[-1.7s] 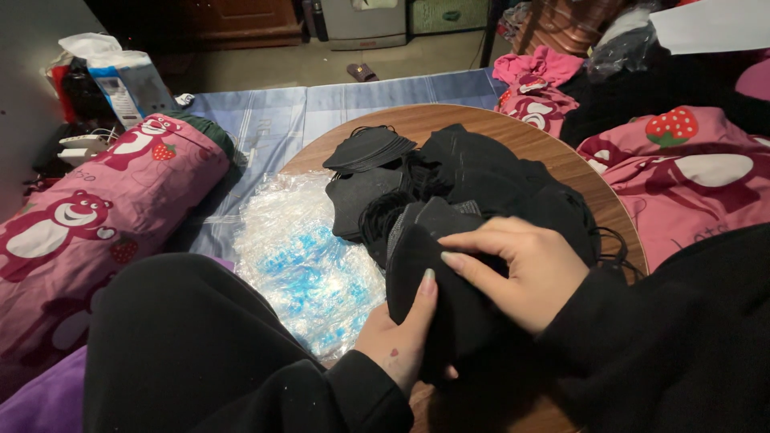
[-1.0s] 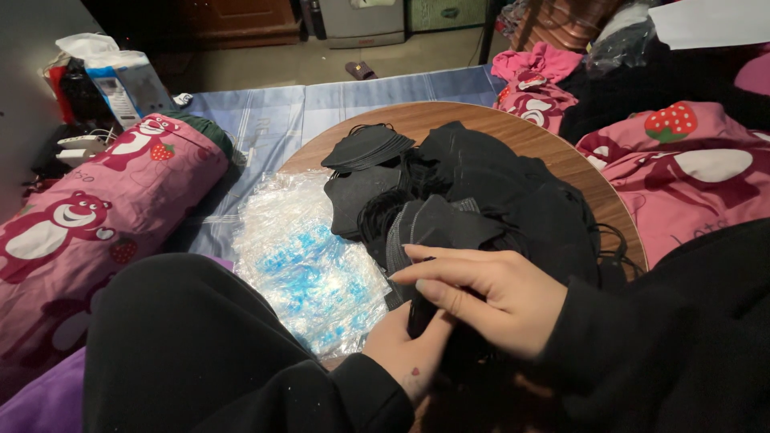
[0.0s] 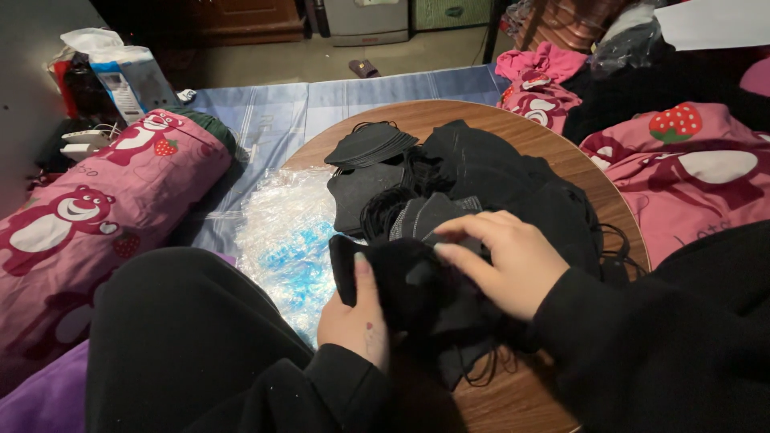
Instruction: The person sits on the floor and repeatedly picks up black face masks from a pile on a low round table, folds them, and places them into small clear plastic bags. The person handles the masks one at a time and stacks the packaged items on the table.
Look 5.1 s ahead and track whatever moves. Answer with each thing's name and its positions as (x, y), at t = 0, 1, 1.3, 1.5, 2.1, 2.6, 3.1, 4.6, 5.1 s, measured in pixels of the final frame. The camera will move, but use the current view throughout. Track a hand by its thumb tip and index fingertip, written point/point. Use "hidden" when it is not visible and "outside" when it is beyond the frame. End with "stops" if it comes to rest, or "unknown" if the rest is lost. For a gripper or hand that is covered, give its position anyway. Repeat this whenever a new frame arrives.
black face mask: (445, 219) (450, 234) (450, 231) (449, 244) (450, 255) (451, 247) (452, 245) (460, 204) (446, 229)
left hand: (359, 262)/(381, 298) (371, 255)/(400, 293) (371, 255)/(402, 292) (372, 255)/(402, 291) (371, 256)/(400, 290) (373, 258)/(398, 294) (375, 258)/(399, 297) (371, 256)/(401, 298) (386, 256)/(404, 289)
right hand: (447, 258)/(444, 236) (470, 273)/(475, 210) (471, 270)/(473, 207) (466, 263)/(472, 216) (458, 242)/(467, 241) (462, 285)/(462, 232) (464, 287)/(462, 231) (489, 192)/(498, 184) (479, 206)/(478, 193)

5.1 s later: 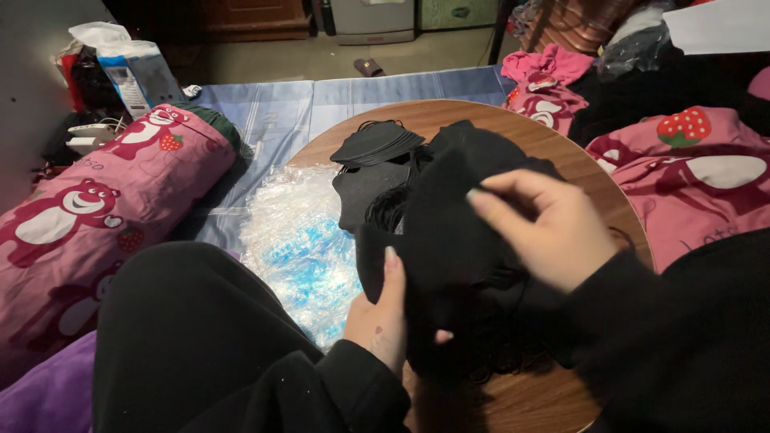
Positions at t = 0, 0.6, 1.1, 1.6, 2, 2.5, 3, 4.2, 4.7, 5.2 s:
stack of black face masks: (391, 279) (433, 287) (444, 287) (440, 293) (438, 294) (439, 284) (435, 281) (432, 276) stops
black face mask: (455, 226) (436, 259) hidden hidden hidden hidden hidden hidden hidden hidden
left hand: (390, 253)/(406, 287) (422, 258)/(429, 288) (432, 267)/(444, 296) (446, 291)/(446, 320) (445, 300)/(446, 317) (428, 319)/(436, 305) (438, 316)/(440, 301) (437, 304)/(438, 298) (435, 304)/(435, 294) (430, 304)/(437, 297)
right hand: (483, 205)/(483, 192) (459, 239)/(450, 221) (449, 252)/(433, 238) (434, 274)/(413, 220) (428, 286)/(410, 258) (421, 284)/(426, 223) (419, 286)/(416, 219) (423, 292)/(415, 209) (423, 291)/(414, 212) (421, 290)/(412, 216)

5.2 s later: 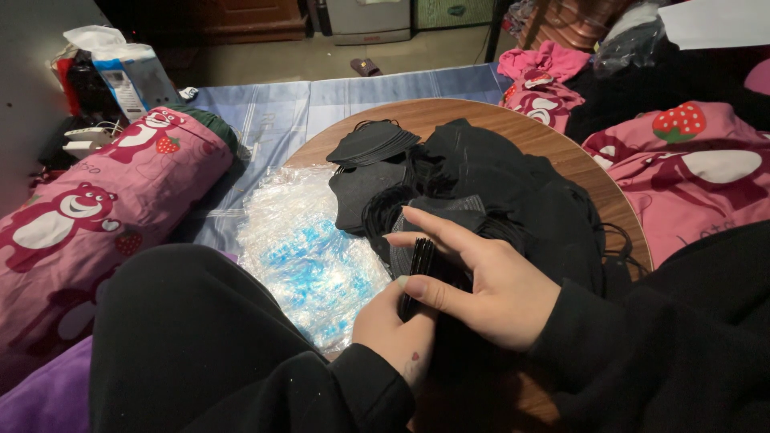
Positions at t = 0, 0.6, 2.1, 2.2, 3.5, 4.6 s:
stack of black face masks: (426, 273) (400, 271) (348, 259) (347, 260) (351, 259) (436, 289)
black face mask: hidden (432, 235) (434, 259) (434, 264) (460, 201) (439, 277)
left hand: (426, 302)/(433, 295) (401, 258)/(417, 287) (343, 241)/(392, 274) (345, 241)/(393, 274) (341, 231)/(404, 274) (437, 278)/(447, 294)
right hand: (415, 288)/(406, 214) (446, 232)/(441, 209) (447, 256)/(456, 214) (444, 257)/(453, 216) (492, 204)/(492, 176) (442, 258)/(433, 225)

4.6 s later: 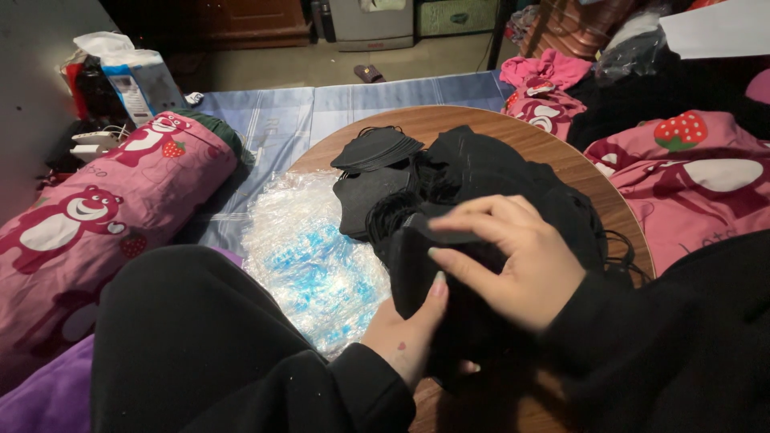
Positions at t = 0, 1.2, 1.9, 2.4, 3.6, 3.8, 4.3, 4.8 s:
stack of black face masks: (439, 295) (374, 273) (379, 272) (391, 275) (428, 277) (428, 278) (430, 287) (390, 271)
black face mask: (450, 276) (450, 276) (433, 253) (471, 207) (416, 265) hidden hidden hidden
left hand: (440, 284)/(450, 300) (361, 255)/(391, 290) (372, 256)/(399, 286) (381, 257)/(404, 283) (435, 272)/(442, 283) (429, 275)/(438, 288) (438, 300)/(436, 303) (365, 251)/(391, 296)
right hand: (446, 264)/(437, 231) (458, 266)/(456, 234) (465, 252)/(470, 216) (516, 193)/(527, 173) (456, 263)/(438, 233) (453, 263)/(440, 223) (421, 309)/(399, 275) (451, 270)/(441, 229)

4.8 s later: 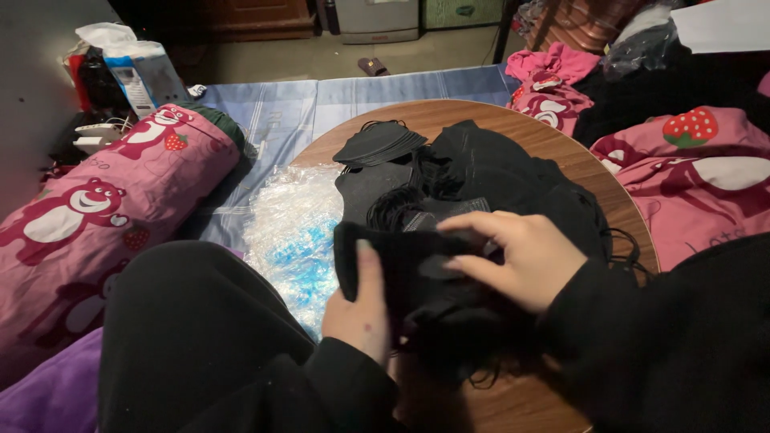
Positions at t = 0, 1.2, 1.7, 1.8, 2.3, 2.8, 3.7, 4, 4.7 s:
stack of black face masks: (391, 271) (423, 293) (421, 286) (431, 293) (455, 285) (443, 275) (452, 274) (452, 270) (451, 267)
black face mask: hidden (472, 219) (474, 237) (472, 262) hidden hidden hidden hidden hidden
left hand: (366, 251)/(392, 296) (436, 279)/(439, 320) (420, 240)/(438, 277) (429, 246)/(439, 262) (454, 263)/(461, 272) (445, 300)/(447, 288) (437, 310)/(437, 277) (444, 304)/(448, 293) (453, 307)/(454, 291)
right hand: (453, 271)/(444, 229) (483, 211)/(496, 209) (497, 220)/(496, 186) (483, 243)/(478, 210) (473, 262)/(460, 232) (439, 295)/(416, 241) (429, 294)/(407, 240) (428, 294)/(448, 201) (434, 297)/(432, 220)

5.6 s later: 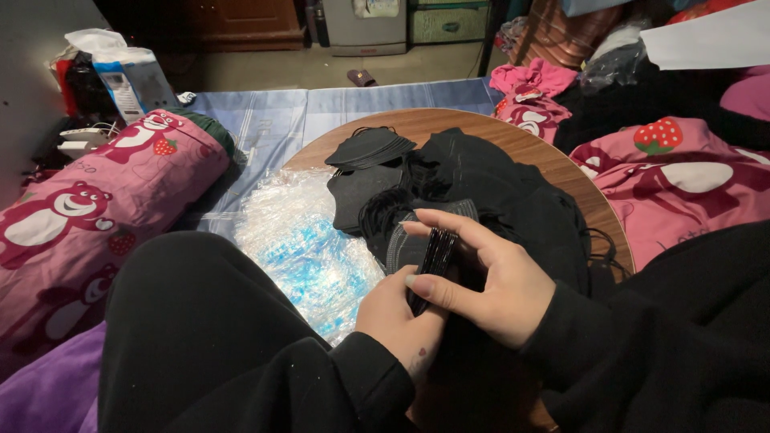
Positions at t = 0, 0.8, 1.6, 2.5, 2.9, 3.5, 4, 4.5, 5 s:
stack of black face masks: (438, 262) (437, 262) (453, 290) (451, 263) (451, 264) (440, 261) (461, 277) (450, 282) (442, 299)
small clear plastic bag: hidden hidden hidden (315, 268) (277, 261) (378, 242) (409, 219) (394, 221) (422, 231)
left hand: (437, 300)/(437, 289) (440, 299)/(431, 281) (442, 263)/(454, 307) (285, 271)/(261, 282) (245, 278)/(248, 289) (374, 269)/(377, 269) (288, 231)/(329, 219) (358, 255)/(369, 227) (396, 274)/(417, 263)
right hand: (422, 292)/(418, 218) (423, 292)/(418, 216) (464, 260)/(454, 263) (466, 233)/(463, 238) (467, 236)/(464, 238) (472, 216)/(445, 227) (473, 246)/(470, 253) (478, 270)/(453, 241) (459, 289)/(434, 258)

